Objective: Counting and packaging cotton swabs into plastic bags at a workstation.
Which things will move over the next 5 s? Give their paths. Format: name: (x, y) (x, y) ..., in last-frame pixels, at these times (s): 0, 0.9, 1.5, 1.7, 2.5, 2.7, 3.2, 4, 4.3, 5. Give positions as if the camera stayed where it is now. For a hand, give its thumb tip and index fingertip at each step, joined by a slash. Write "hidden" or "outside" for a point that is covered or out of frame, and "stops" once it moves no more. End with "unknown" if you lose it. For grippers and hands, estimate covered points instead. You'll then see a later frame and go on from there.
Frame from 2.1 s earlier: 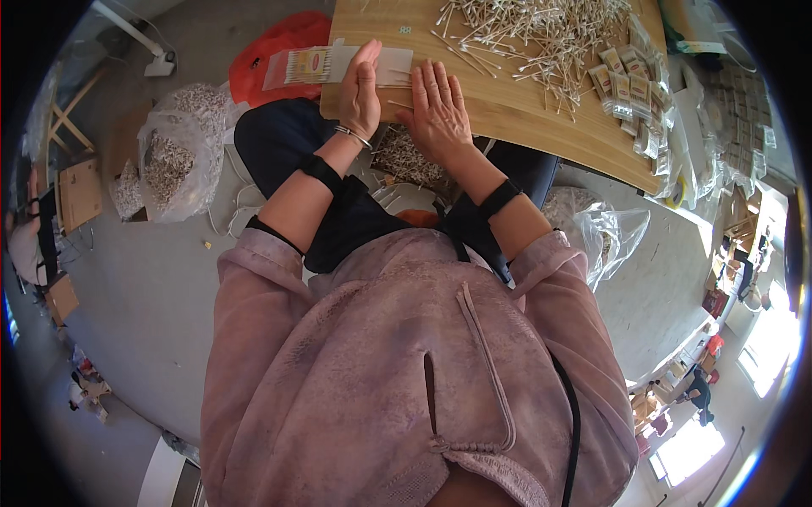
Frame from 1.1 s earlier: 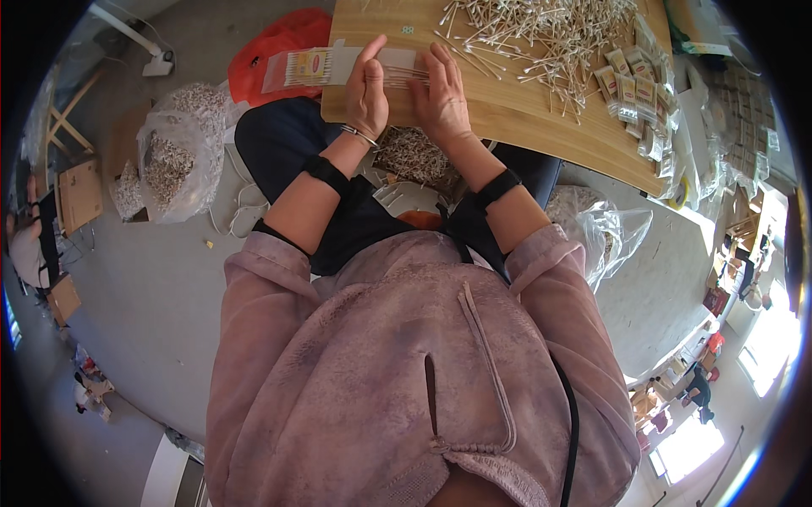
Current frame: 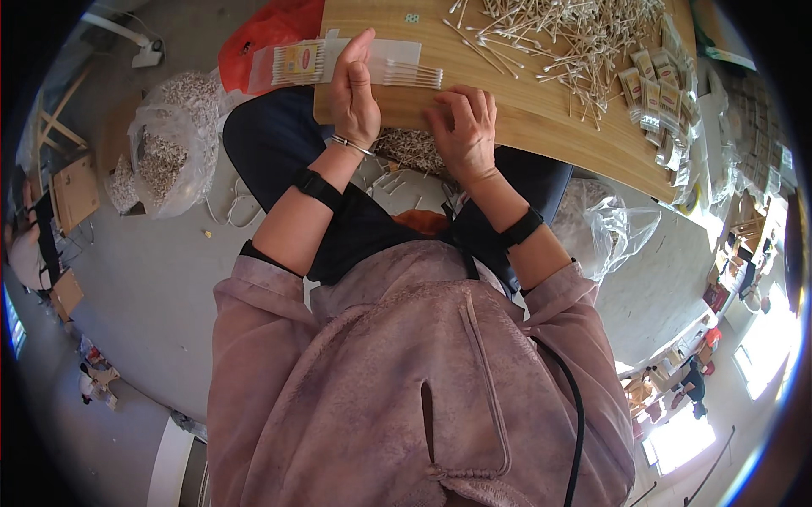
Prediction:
wooden cotton swab: hidden hidden (422, 39) (439, 37) (448, 61) (448, 65) (457, 59) (455, 60) (452, 68) (448, 75)
left hand: (358, 64)/(366, 33) (367, 57)/(372, 32) (406, 49)/(405, 31) (436, 40)/(439, 27) (443, 44)/(456, 46) (439, 47)/(455, 47) (440, 47)/(462, 44) (436, 47)/(463, 43) (438, 49)/(463, 52) (437, 56)/(459, 58)
right hand: (431, 114)/(439, 97) (421, 64)/(424, 60) (432, 55)/(435, 53) (437, 56)/(440, 56) (443, 81)/(441, 79) (450, 77)/(445, 76) (456, 76)/(445, 84) (459, 78)/(440, 92) (452, 77)/(440, 83) (450, 79)/(436, 78)

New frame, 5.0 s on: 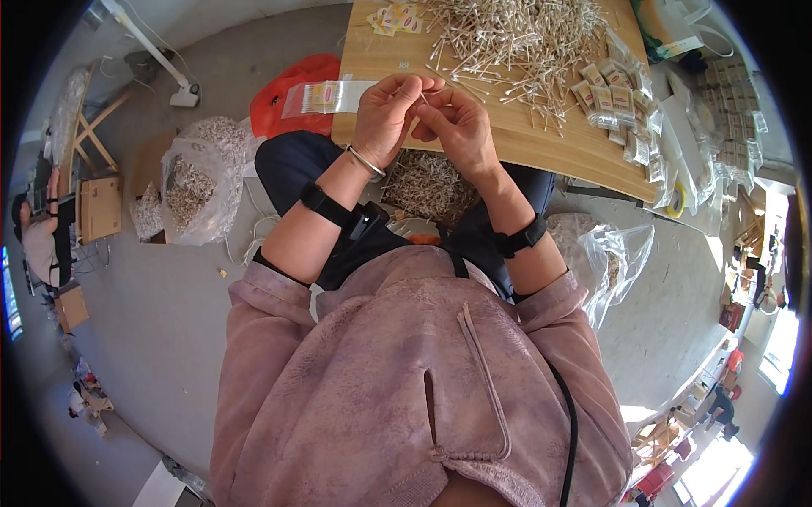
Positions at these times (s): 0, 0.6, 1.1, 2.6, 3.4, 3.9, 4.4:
wooden cotton swab: hidden hidden hidden (428, 87) (407, 94) hidden hidden
left hand: (413, 81)/(430, 83) (410, 89)/(425, 88) (394, 123)/(375, 94) (408, 123)/(398, 103) (411, 123)/(392, 94) (410, 122)/(390, 90) (409, 122)/(386, 88)
right hand: (426, 101)/(417, 104) (424, 108)/(416, 116) (425, 103)/(429, 99) (447, 100)/(448, 94) (434, 105)/(431, 100) (417, 91)/(417, 88) (447, 95)/(451, 92)

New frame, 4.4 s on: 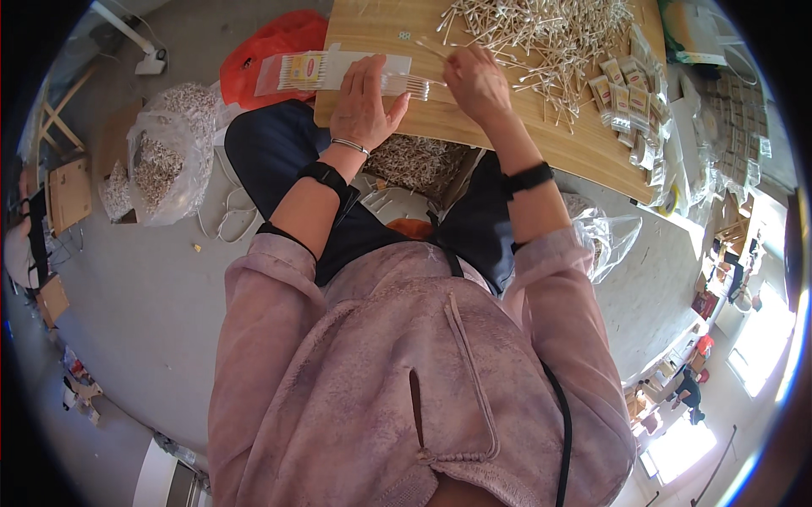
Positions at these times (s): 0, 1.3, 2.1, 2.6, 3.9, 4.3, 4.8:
wooden cotton swab: (433, 51) (397, 66) (394, 65) hidden hidden hidden hidden
wooden cotton swab: hidden hidden hidden hidden hidden (470, 56) (417, 57)
right hand: (449, 68)/(453, 64) (414, 79)/(416, 69) (416, 74)/(417, 70) (416, 64)/(419, 61) (416, 72)/(411, 63) (475, 65)/(477, 52) (428, 61)/(429, 55)

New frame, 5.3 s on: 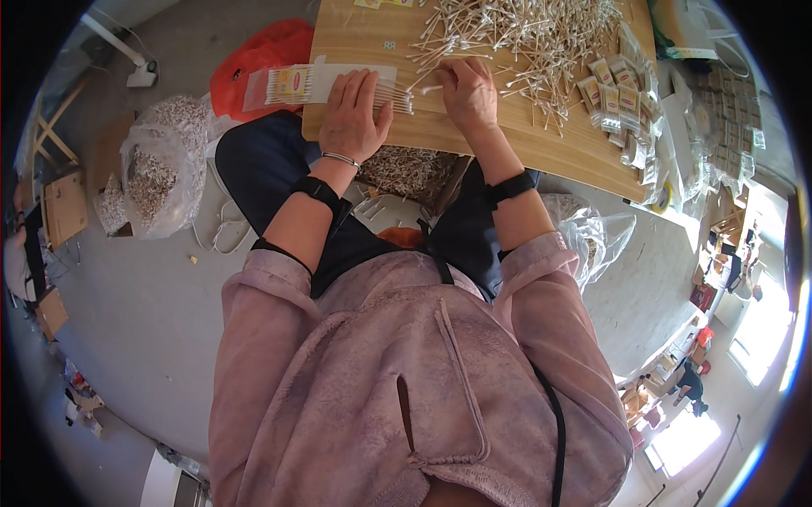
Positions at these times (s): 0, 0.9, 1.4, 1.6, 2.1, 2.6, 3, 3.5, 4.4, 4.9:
wooden cotton swab: hidden hidden hidden hidden hidden hidden (426, 135) (420, 119) hidden hidden
wooden cotton swab: hidden hidden hidden hidden hidden hidden hidden hidden (384, 76) (414, 165)
right hand: (440, 74)/(441, 67) (418, 69)/(422, 63) (410, 72)/(411, 64) (397, 74)/(397, 66) (440, 81)/(436, 72) (461, 85)/(462, 82) (444, 138)/(444, 134) (439, 130)/(438, 125) (409, 84)/(413, 76) (435, 167)/(437, 162)

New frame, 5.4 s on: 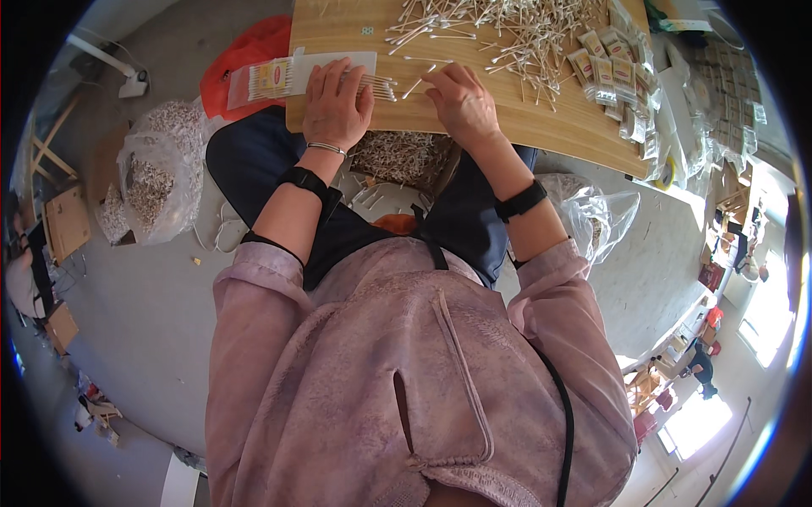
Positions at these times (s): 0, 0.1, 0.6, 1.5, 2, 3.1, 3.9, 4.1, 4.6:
wooden cotton swab: hidden hidden hidden hidden hidden hidden (403, 38) (406, 42) (401, 58)
right hand: (429, 92)/(426, 85) (426, 86)/(426, 79) (435, 65)/(436, 60) (420, 50)/(421, 42) (427, 70)/(426, 61) (417, 57)/(411, 41) (409, 48)/(406, 38) (421, 46)/(420, 38) (413, 57)/(412, 51)

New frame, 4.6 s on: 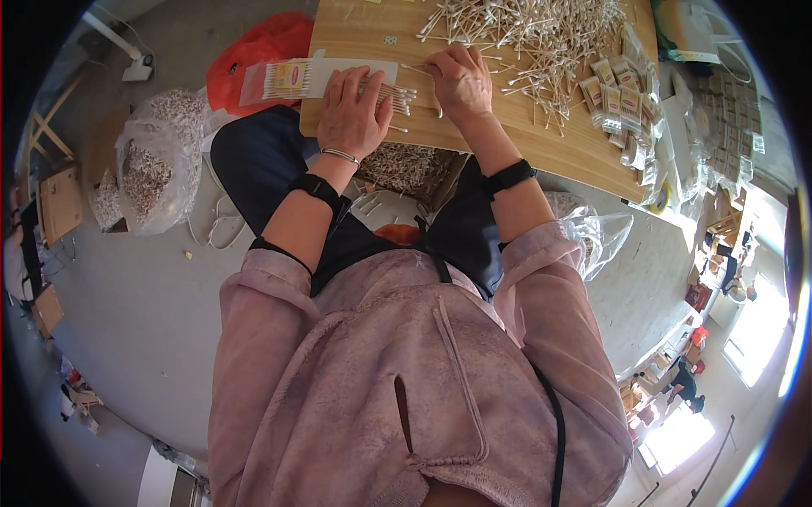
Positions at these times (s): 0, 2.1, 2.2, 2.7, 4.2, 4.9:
row of cotton swabs: (396, 98) (391, 93) (391, 93) (392, 92) (374, 86) (371, 84)
left hand: (386, 100)/(379, 75) (381, 97)/(375, 77) (383, 96)/(378, 75) (381, 93)/(378, 65) (355, 73)/(356, 49) (332, 66)/(343, 43)
right hand: (429, 69)/(429, 62) (428, 76)/(429, 70) (415, 71)/(413, 62) (445, 139)/(442, 126) (390, 74)/(403, 51) (401, 68)/(401, 48)

